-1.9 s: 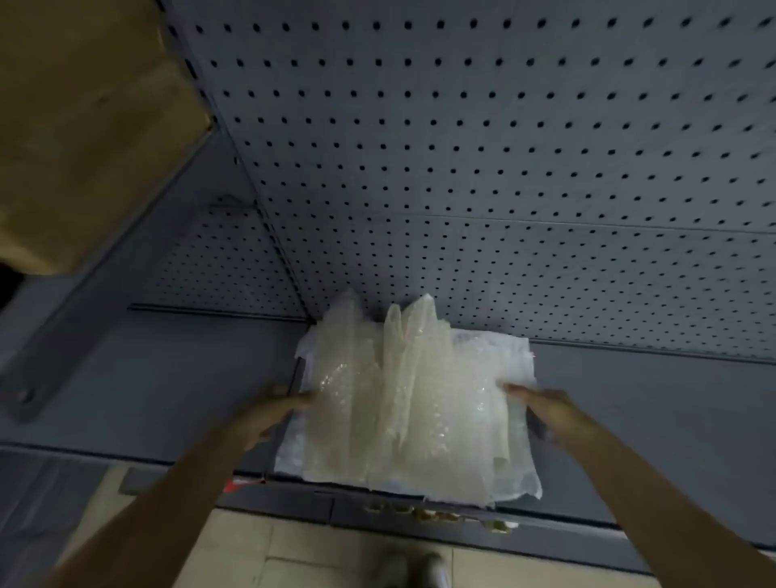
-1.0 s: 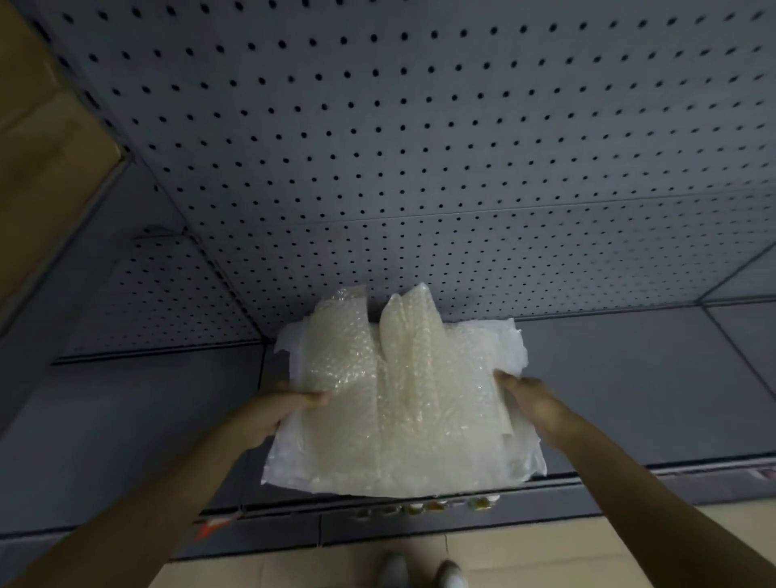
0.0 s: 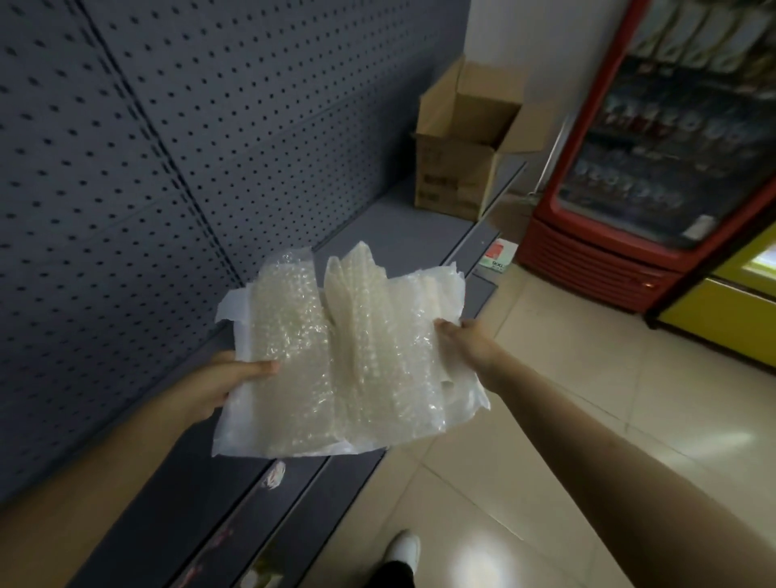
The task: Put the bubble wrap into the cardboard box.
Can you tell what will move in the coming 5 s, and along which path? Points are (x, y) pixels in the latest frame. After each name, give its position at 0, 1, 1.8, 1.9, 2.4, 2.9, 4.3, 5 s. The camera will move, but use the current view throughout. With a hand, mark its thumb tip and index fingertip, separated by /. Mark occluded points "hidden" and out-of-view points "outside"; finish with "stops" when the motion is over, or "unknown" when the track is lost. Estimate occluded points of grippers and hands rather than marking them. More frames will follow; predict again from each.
large white foam sheet: (458, 394) (419, 350) (430, 279) (431, 281) (407, 307) stops
folded yellowish bubble wrap: (370, 339) (422, 241) (391, 238) (393, 235) (392, 213) (403, 188) (494, 116) (485, 133)
crumpled yellowish bubble wrap: (291, 352) (357, 266) (350, 287) (355, 284) (359, 279) stops
left hand: (284, 364)/(282, 360) (395, 268)/(374, 284) (371, 272)/(366, 282) (370, 275)/(362, 281) (377, 252)/(340, 249) (374, 204)/(360, 199) (443, 145)/(406, 142) (464, 99)/(462, 90)
right hand: (436, 314)/(443, 326) (461, 222)/(460, 234) (418, 208)/(421, 213) (419, 202)/(422, 196) (392, 225)/(390, 197) (406, 169)/(393, 166) (499, 105)/(482, 108) (503, 128)/(482, 126)

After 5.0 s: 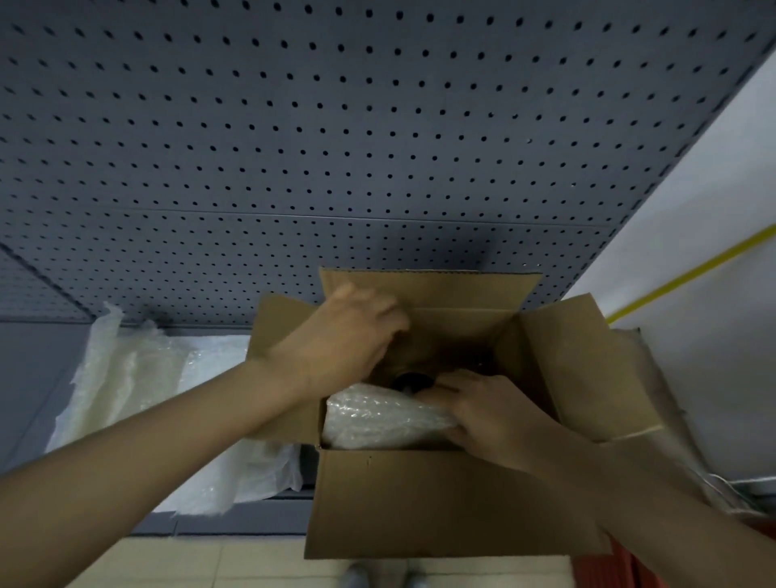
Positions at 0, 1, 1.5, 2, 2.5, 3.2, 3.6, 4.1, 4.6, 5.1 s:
folded yellowish bubble wrap: (386, 417) (388, 433) (375, 441) (408, 436) stops
clear bubble wrap sheet: (212, 370) (212, 370) (212, 370) (212, 370) (212, 370) (168, 395) (16, 388) (39, 384) (367, 331) (398, 379)
left hand: (387, 340)/(404, 322) (406, 357)/(418, 358) (411, 357)/(414, 360) (278, 354)/(300, 346) outside outside/(5, 417) outside outside (311, 328)/(306, 299) (328, 358)/(317, 341)
right hand: (440, 437)/(412, 397) (424, 427)/(401, 413) (418, 424)/(403, 421) (353, 360)/(337, 357) (110, 407)/(110, 381) (146, 413)/(175, 395) outside/(48, 344) (50, 419)/(65, 350) (455, 293)/(422, 273) (420, 360)/(432, 337)

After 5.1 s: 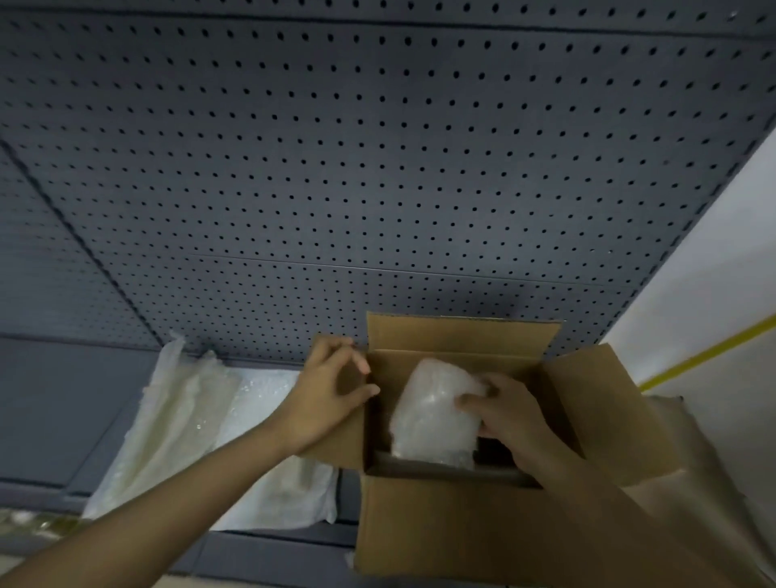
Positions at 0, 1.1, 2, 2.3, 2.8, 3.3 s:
clear bubble wrap sheet: (434, 415) (382, 443) (398, 422) stops
clear bubble wrap sheet: (261, 406) (261, 406) (261, 406) (261, 406) (60, 427) outside
left hand: (376, 388)/(367, 372) (355, 435)/(361, 390) (179, 424)/(197, 395) (137, 438)/(157, 411) (127, 455)/(144, 429) (121, 373)/(166, 360)
right hand: (455, 397)/(465, 378) (384, 408)/(384, 417) (237, 378)/(232, 396) (253, 452)/(290, 440) (229, 443)/(258, 440) (144, 398)/(200, 360)

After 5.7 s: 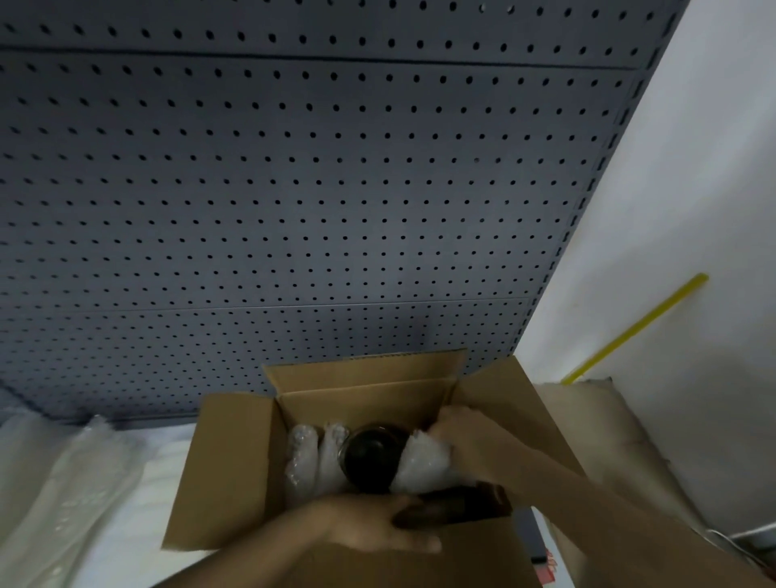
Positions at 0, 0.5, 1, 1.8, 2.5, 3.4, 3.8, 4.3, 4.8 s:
small white wrap sheet: (164, 479) (164, 479) (164, 479) (164, 479) (73, 459) outside (161, 447) (443, 409) (420, 426)

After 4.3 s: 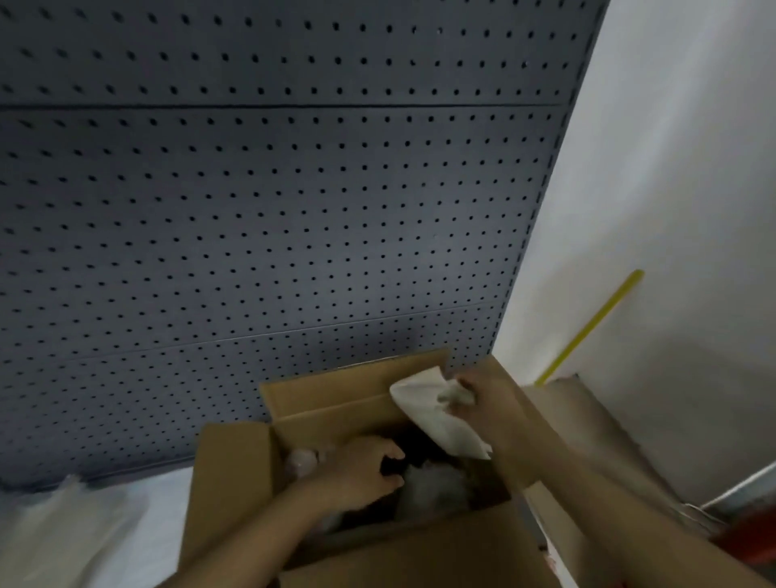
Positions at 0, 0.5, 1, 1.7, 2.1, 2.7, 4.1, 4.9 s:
small white wrap sheet: (436, 412) (415, 434) (398, 451) (428, 460) stops
crumpled yellowish bubble wrap: (55, 533) (55, 533) (55, 533) (55, 533) (55, 533) outside (399, 367) (416, 344)
left hand: (405, 474)/(410, 464) (433, 494)/(440, 456) (411, 485)/(424, 460) (19, 506)/(36, 460) outside outside (190, 563)/(227, 523) (437, 478)/(424, 421)
right hand: (447, 401)/(450, 396) (423, 425)/(425, 427) (407, 457)/(413, 460) (134, 467)/(124, 463) outside/(35, 534) outside (379, 433)/(386, 436) (452, 367)/(454, 343)

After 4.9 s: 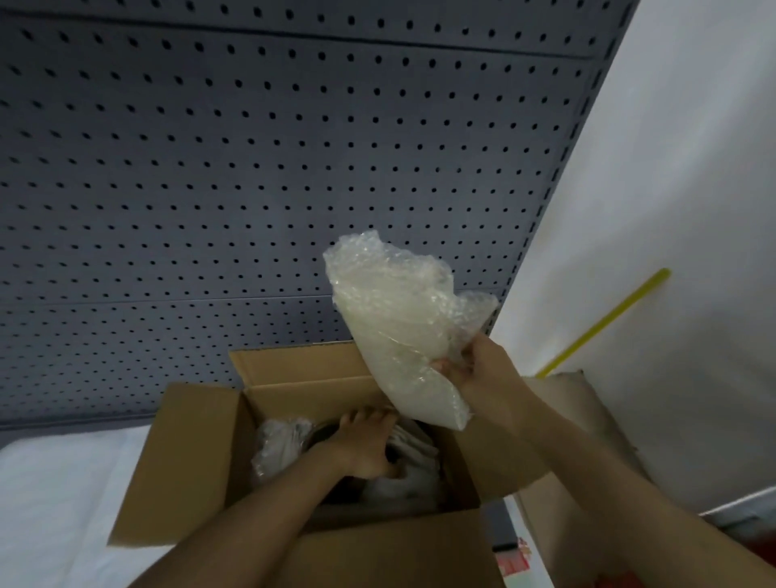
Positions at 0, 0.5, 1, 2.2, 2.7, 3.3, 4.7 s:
crumpled yellowish bubble wrap: (403, 325) (354, 342) (369, 334) (302, 410) (301, 420) (296, 418) (332, 421)
left hand: (406, 466)/(403, 406) (399, 473)/(386, 426) (397, 485)/(397, 425) (293, 469)/(298, 429) (284, 489)/(283, 492) (277, 466)/(281, 466) (291, 429)/(298, 441)
right hand: (433, 355)/(440, 329) (403, 354)/(404, 329) (402, 348)/(408, 344) (329, 395)/(321, 373) (343, 404)/(337, 396) (349, 432)/(325, 394) (374, 427)/(381, 433)

